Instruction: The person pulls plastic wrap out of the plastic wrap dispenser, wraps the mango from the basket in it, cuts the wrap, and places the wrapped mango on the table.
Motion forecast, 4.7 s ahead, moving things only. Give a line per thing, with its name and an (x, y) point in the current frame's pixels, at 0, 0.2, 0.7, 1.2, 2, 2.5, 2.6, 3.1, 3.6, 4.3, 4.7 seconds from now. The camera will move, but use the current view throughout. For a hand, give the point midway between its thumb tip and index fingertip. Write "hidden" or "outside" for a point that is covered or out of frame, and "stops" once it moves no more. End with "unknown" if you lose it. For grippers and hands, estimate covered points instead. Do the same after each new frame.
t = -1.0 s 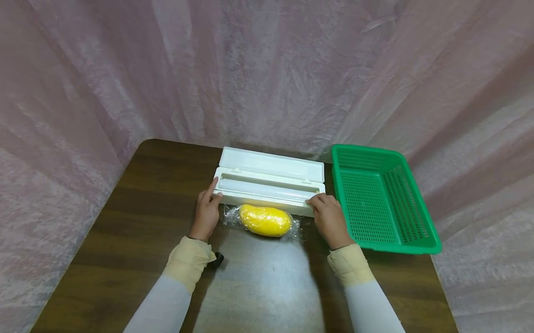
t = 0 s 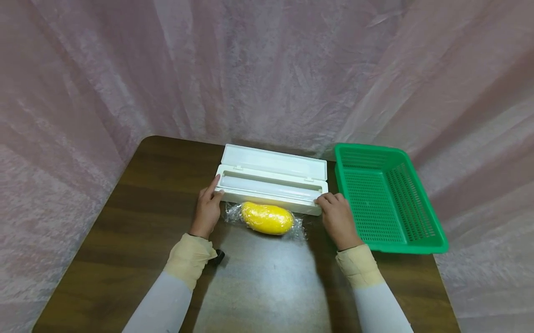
yellow mango in plastic wrap: (268, 218) (268, 218) (268, 218) (268, 218) (268, 218) (269, 219) (269, 219) (270, 218) (270, 221) (271, 230) (273, 232)
left hand: (218, 181) (219, 181) (219, 181) (218, 181) (236, 198) (259, 218) (258, 217) (259, 217) (257, 220) (263, 228) (267, 221)
right hand: (316, 203) (317, 203) (321, 206) (319, 206) (309, 208) (279, 220) (278, 220) (278, 221) (278, 224) (282, 228) (288, 226)

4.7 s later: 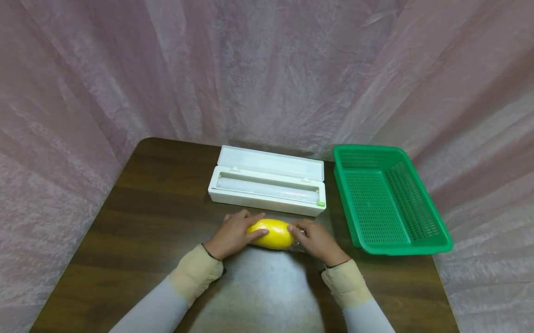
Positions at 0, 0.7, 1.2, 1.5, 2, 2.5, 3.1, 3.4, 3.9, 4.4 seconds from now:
yellow mango in plastic wrap: (270, 234) (266, 224) (266, 224) (267, 224) (268, 224) (269, 222) (271, 225) (274, 227) (284, 224) (288, 226)
left hand: (264, 222) (260, 212) (261, 210) (267, 218) (268, 219) (268, 221) (265, 224) (269, 226) (279, 223) (282, 227)
right hand: (285, 227) (271, 218) (272, 216) (267, 213) (267, 212) (266, 213) (272, 216) (279, 215) (301, 205) (302, 205)

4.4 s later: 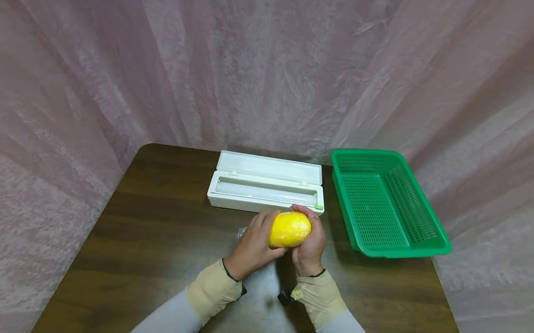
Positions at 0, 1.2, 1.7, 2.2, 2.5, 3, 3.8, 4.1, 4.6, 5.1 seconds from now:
yellow mango in plastic wrap: (287, 229) (278, 227) (276, 223) (271, 222) (267, 221) (266, 226) (266, 228) (264, 231) stops
left hand: (281, 230) (272, 224) (267, 217) (263, 207) (254, 199) (248, 205) (258, 217) (256, 220) (253, 222) (255, 232)
right hand: (301, 209) (286, 213) (292, 211) (289, 211) (284, 210) (279, 215) (280, 217) (276, 220) (273, 220) (270, 234)

